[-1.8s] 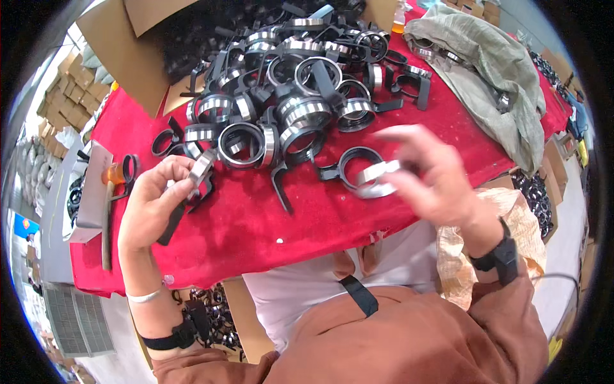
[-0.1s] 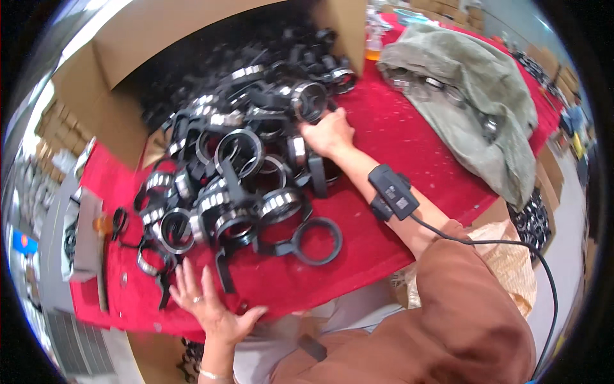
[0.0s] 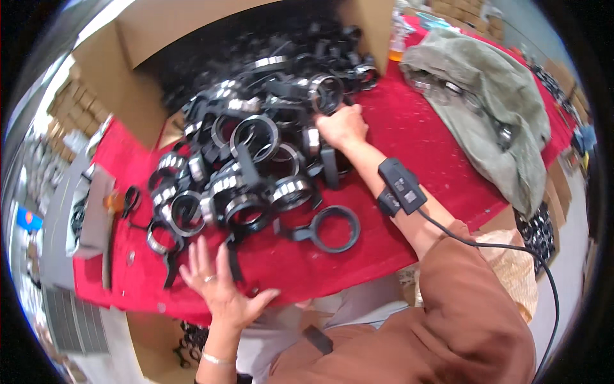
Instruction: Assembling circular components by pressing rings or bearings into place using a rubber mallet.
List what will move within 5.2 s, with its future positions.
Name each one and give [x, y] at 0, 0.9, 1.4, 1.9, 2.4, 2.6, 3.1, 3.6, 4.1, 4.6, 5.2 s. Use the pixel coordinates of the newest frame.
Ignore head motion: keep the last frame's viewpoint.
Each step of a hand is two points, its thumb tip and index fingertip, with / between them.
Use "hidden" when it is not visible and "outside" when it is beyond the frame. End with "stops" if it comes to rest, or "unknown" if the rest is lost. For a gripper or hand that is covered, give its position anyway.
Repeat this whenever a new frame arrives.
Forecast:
pile of black brackets with steel rings: [261, 139] [223, 159] stops
left hand: [277, 290]/[222, 245] [117, 335]/[133, 266] [157, 326]/[179, 281] [125, 303]/[149, 274] unknown
right hand: [315, 115]/[337, 107] [347, 276]/[338, 271] [331, 307]/[318, 299] unknown

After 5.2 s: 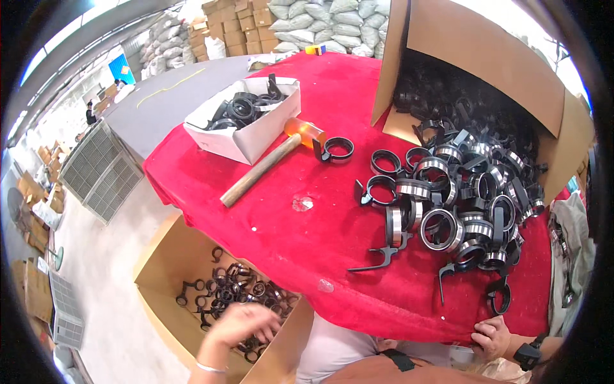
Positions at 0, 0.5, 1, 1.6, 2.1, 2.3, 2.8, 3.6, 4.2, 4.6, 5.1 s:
orange mallet with wooden handle: [274, 158] [274, 158] [274, 158] [274, 158] [274, 158] [274, 158] [274, 158] [274, 158] [285, 138] [328, 157] [365, 134]
thin silver metal ring: hidden hidden hidden [330, 109] [322, 118] stops
black plastic ring bracket: [499, 298] [499, 298] [499, 298] [499, 298] [499, 298] [499, 298] [499, 298] [499, 298] [499, 298] [499, 298] [496, 243]
pile of black brackets with steel rings: [465, 197] [465, 197] [465, 197] [465, 197] [465, 197] [465, 197] [465, 197] [465, 197] [465, 197] [465, 197] [460, 183]
left hand: [270, 316]/[276, 325] [233, 110]/[235, 105] [247, 88]/[245, 89] [332, 109]/[330, 118] [288, 97]/[280, 96] [216, 123]/[200, 117] [224, 129]/[214, 125] [202, 119]/[195, 112] [281, 172]/[276, 187] [372, 270]/[363, 259] [373, 220]/[363, 207]
right hand: [475, 345]/[474, 338] [478, 350]/[476, 340] [480, 355]/[476, 346] [478, 352]/[475, 345] [479, 355]/[476, 343] [479, 352]/[476, 340] [475, 353]/[476, 341] [476, 350]/[476, 340] [471, 347]/[468, 337] [493, 315]/[531, 267] [441, 247]/[476, 202]

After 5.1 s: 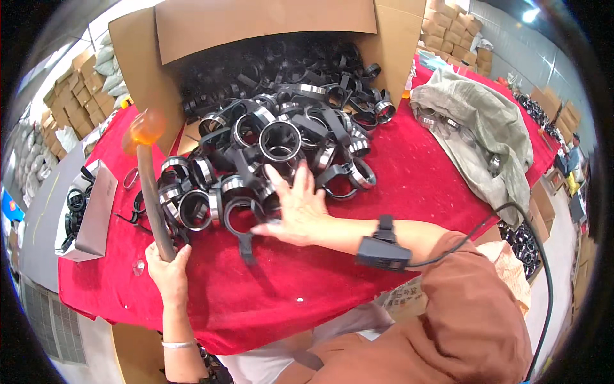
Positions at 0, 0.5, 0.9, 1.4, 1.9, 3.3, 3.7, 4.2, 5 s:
orange mallet with wooden handle: [149, 178] [125, 204] [290, 209] [279, 231] [246, 252] [189, 273] [194, 262] [177, 280] [193, 263]
black bracket with steel ring: [188, 249] [188, 249] [188, 249] [116, 222] [169, 306] stops
pile of black brackets with steel rings: [264, 152] [251, 152] stops
left hand: [186, 249]/[172, 244] [173, 277]/[157, 270] [262, 320]/[237, 306] [126, 258]/[132, 262] [170, 329]/[186, 334] [166, 319]/[181, 325] [169, 320]/[181, 331] [170, 320]/[180, 329] [173, 329]/[186, 330]
right hand: [262, 232]/[275, 165] [253, 226]/[254, 187] [233, 279]/[235, 257] [257, 292]/[262, 280] [245, 317]/[233, 289] [181, 307]/[170, 285] [186, 296]/[168, 268] [168, 309]/[145, 287] [183, 300]/[180, 279]

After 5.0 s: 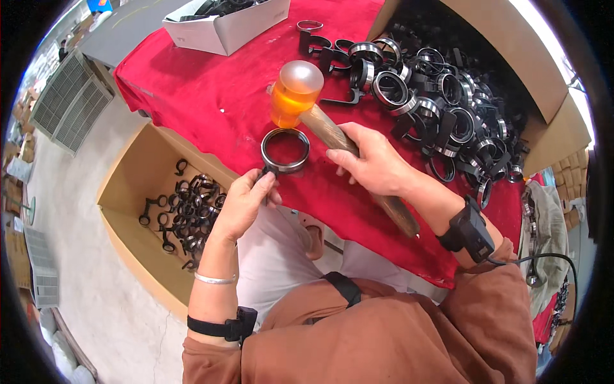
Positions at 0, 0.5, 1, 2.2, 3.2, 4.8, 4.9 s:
orange mallet with wooden handle: [328, 132] [294, 149] [370, 174] [310, 131] [358, 123] [397, 192] [407, 164]
black bracket with steel ring: [363, 75] [363, 75] [363, 75] [363, 75] hidden [297, 152] [295, 152]
right hand: [331, 154]/[334, 134] [316, 177]/[301, 134] [379, 214]/[380, 160] [322, 144]/[313, 108] [370, 146]/[369, 107] [411, 222]/[409, 183] [410, 207]/[412, 156]

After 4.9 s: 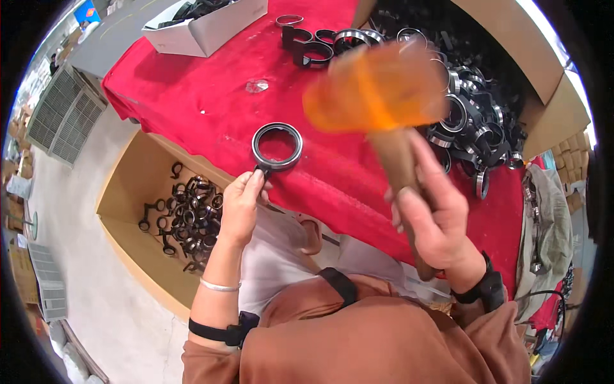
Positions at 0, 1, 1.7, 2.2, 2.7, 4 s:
orange mallet with wooden handle: [393, 152] [274, 88] [325, 110] [322, 97] [389, 109] [426, 222]
black bracket with steel ring: [277, 146] [265, 149] [267, 150] [268, 152] [263, 155] hidden
left hand: [259, 173]/[267, 183] [262, 171]/[270, 188] [261, 174]/[268, 186] [258, 176]/[266, 188] [256, 178]/[263, 194] [382, 127]/[387, 118]
right hand: [399, 198]/[398, 143] [306, 139]/[289, 71] [341, 128]/[335, 91] [335, 109]/[328, 76] [398, 155]/[401, 95] [432, 251]/[435, 214]

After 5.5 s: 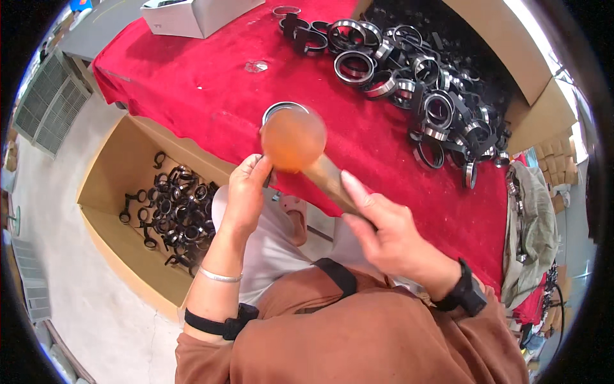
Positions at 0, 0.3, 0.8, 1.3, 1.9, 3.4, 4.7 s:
orange mallet with wooden handle: [324, 173] [366, 97] [329, 56] [327, 67] [349, 113] [389, 151] [357, 101]
black bracket with steel ring: [286, 119] [282, 130] [283, 128] [284, 128] [285, 126] [285, 134] [280, 139]
left hand: [269, 156]/[277, 167] [266, 160]/[275, 169] [268, 159]/[276, 168] [266, 159]/[272, 166] [261, 158]/[268, 164] [272, 140]/[273, 166] [266, 150]/[269, 170]
right hand: [354, 220]/[346, 176] [378, 172]/[383, 104] [362, 105]/[362, 51] [353, 107]/[350, 57] [364, 126]/[357, 103] [401, 186]/[396, 150] [369, 121]/[363, 96]

